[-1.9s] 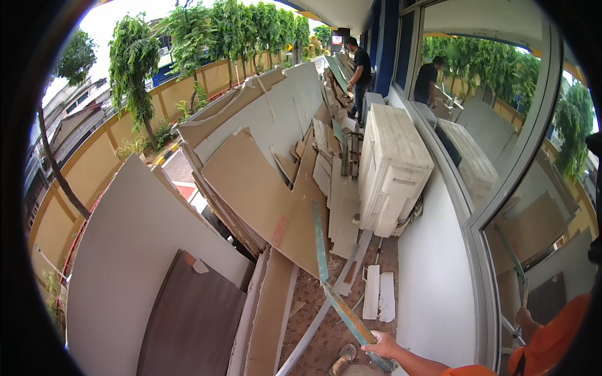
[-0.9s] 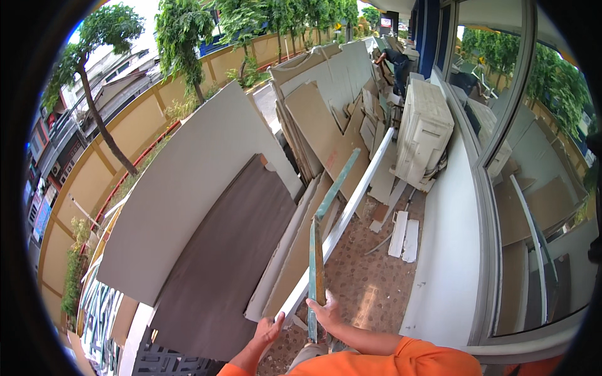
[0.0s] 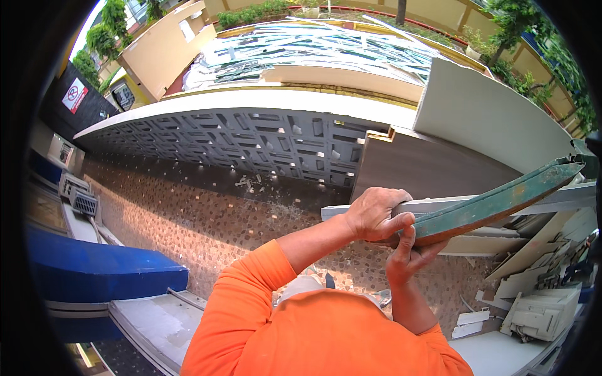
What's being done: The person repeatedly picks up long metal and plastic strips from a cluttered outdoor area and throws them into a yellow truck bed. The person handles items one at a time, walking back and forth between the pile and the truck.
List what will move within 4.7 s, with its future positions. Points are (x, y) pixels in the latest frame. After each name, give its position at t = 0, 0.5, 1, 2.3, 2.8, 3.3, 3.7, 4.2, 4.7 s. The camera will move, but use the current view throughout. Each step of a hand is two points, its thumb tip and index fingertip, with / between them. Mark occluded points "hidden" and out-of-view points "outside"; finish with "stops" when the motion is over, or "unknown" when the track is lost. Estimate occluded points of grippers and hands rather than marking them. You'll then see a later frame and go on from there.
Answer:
bent green metal strip: (555, 175) (371, 17) outside hidden hidden hidden hidden hidden hidden
long pale grey strip: (489, 202) (381, 49) outside hidden hidden hidden hidden hidden hidden
left hand: (414, 220)/(407, 205) (257, 139)/(269, 131) (268, 38)/(266, 49) (260, 133)/(272, 114) (260, 196)/(275, 184) (267, 189)/(268, 181) (340, 236)/(340, 230) (379, 228)/(378, 220) (411, 261)/(407, 251)
right hand: (410, 230)/(447, 219) (264, 150)/(297, 124) (268, 44)/(289, 38) (256, 240)/(262, 250) (244, 294)/(245, 299) (252, 306)/(250, 309) (291, 332)/(289, 335) (323, 324)/(317, 327) (368, 347)/(364, 346)

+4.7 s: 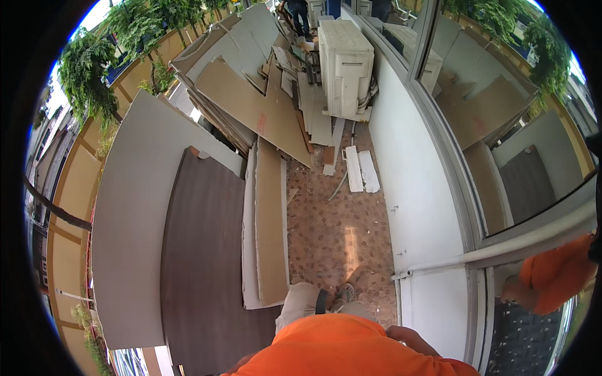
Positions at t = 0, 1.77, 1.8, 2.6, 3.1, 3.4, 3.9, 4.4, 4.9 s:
left hand: (277, 334)/(272, 330) (292, 182)/(285, 191) (292, 182)/(285, 191) (267, 129)/(262, 135) (263, 89)/(258, 92) (268, 83)/(263, 83) (276, 89)/(272, 84) stops
right hand: (380, 341)/(381, 339) (360, 125)/(361, 126) (357, 124)/(358, 125) (332, 90)/(335, 91) (307, 85)/(309, 87) (310, 87)/(313, 88) (311, 89)/(316, 92) (312, 85)/(320, 86) (305, 79)/(306, 81)

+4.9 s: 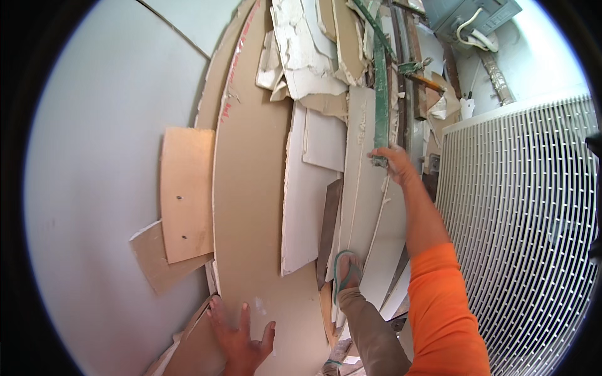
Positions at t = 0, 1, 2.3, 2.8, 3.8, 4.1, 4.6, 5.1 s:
straight green metal tube with rusty side piece: (381, 85) (447, 67) hidden hidden hidden hidden hidden hidden
thin green metal bar with rusty bracket: (380, 36) outside hidden hidden hidden hidden hidden outside
left hand: (269, 327)/(246, 303) (285, 349)/(244, 318) unknown
right hand: (375, 149)/(373, 145) (373, 317)/(371, 291) unknown

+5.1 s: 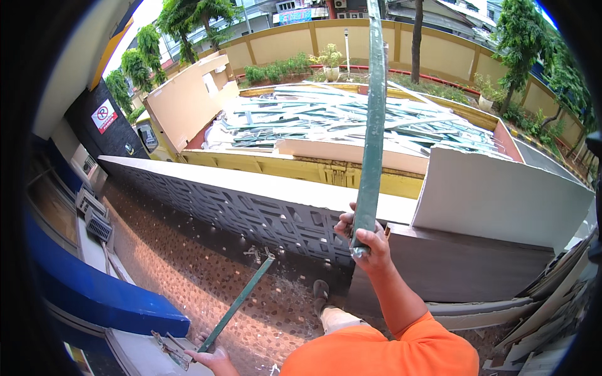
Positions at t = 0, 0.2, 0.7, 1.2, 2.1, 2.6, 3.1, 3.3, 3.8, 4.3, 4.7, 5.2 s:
straight green metal tube with rusty side piece: (375, 127) (387, 90) hidden hidden hidden hidden hidden hidden hidden hidden hidden hidden
thin green metal bar with rusty bracket: (229, 314) (206, 273) (219, 191) (305, 106) hidden hidden hidden hidden hidden hidden hidden hidden
left hand: (182, 349)/(197, 340) (166, 318)/(179, 305) (175, 215)/(192, 211) (267, 103)/(285, 115) (318, 293)/(330, 293) (304, 288)/(309, 276) (386, 329)/(384, 318) (435, 336)/(435, 326) (476, 327)/(470, 319) (497, 335)/(491, 327) (533, 319)/(528, 314) (555, 310)/(552, 308)
right hand: (363, 229)/(353, 204) (365, 132)/(358, 136) (327, 184)/(329, 185) (360, 237)/(367, 238) (275, 371)/(277, 374) outside outside outside outside outside outside (543, 352)/(538, 357)

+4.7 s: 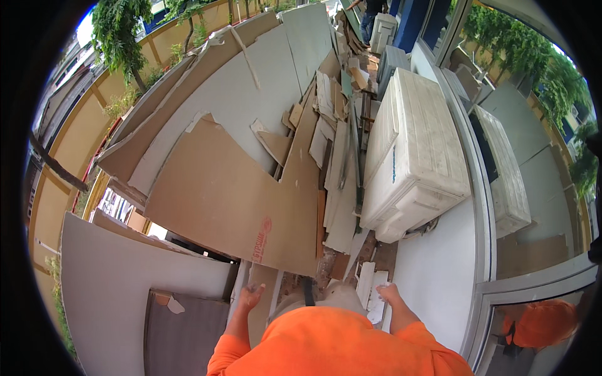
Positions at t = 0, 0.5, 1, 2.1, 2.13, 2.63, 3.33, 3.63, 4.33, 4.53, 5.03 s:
bundle of silver and green metal strips: (355, 150) (355, 150) (355, 150) (352, 147) (352, 147) (352, 141) (342, 127) (336, 122) (331, 122) (330, 119) (327, 115)
left hand: (263, 287)/(257, 285) (267, 243)/(264, 242) (296, 214)/(289, 218) (349, 169)/(341, 170) (349, 168)/(341, 170) (357, 159)/(349, 162) (349, 139)/(345, 135) (342, 132)/(338, 129) (339, 136)/(335, 135) (339, 135)/(335, 136) (336, 129)/(329, 131)
right hand: (375, 286)/(378, 285) (355, 221)/(359, 227) (348, 173)/(357, 179) (348, 177)/(353, 177) (346, 175)/(351, 175) (353, 165)/(353, 167) (358, 155)/(371, 159) (363, 154)/(371, 155) (358, 153)/(367, 156) stops

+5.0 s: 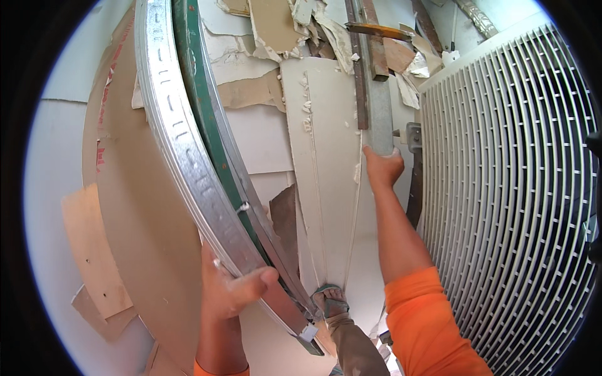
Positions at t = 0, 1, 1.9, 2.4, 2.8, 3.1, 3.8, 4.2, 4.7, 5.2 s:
bundle of silver and green metal strips: (186, 136) (147, 173) (178, 307) (182, 289) (166, 284) (154, 301) hidden hidden hidden hidden
grey and rusty metal frame piece with crossbars: (375, 55) (355, 95) (340, 193) (338, 205) (334, 202) (327, 218) outside outside hidden hidden
left hand: (278, 270)/(248, 204) (223, 361)/(203, 294) outside outside outside outside unknown
right hand: (366, 145)/(386, 149) (331, 243)/(346, 242) (295, 317)/(316, 312) (344, 278)/(388, 255) (331, 230)/(340, 207) (327, 232)/(341, 216) outside outside unknown

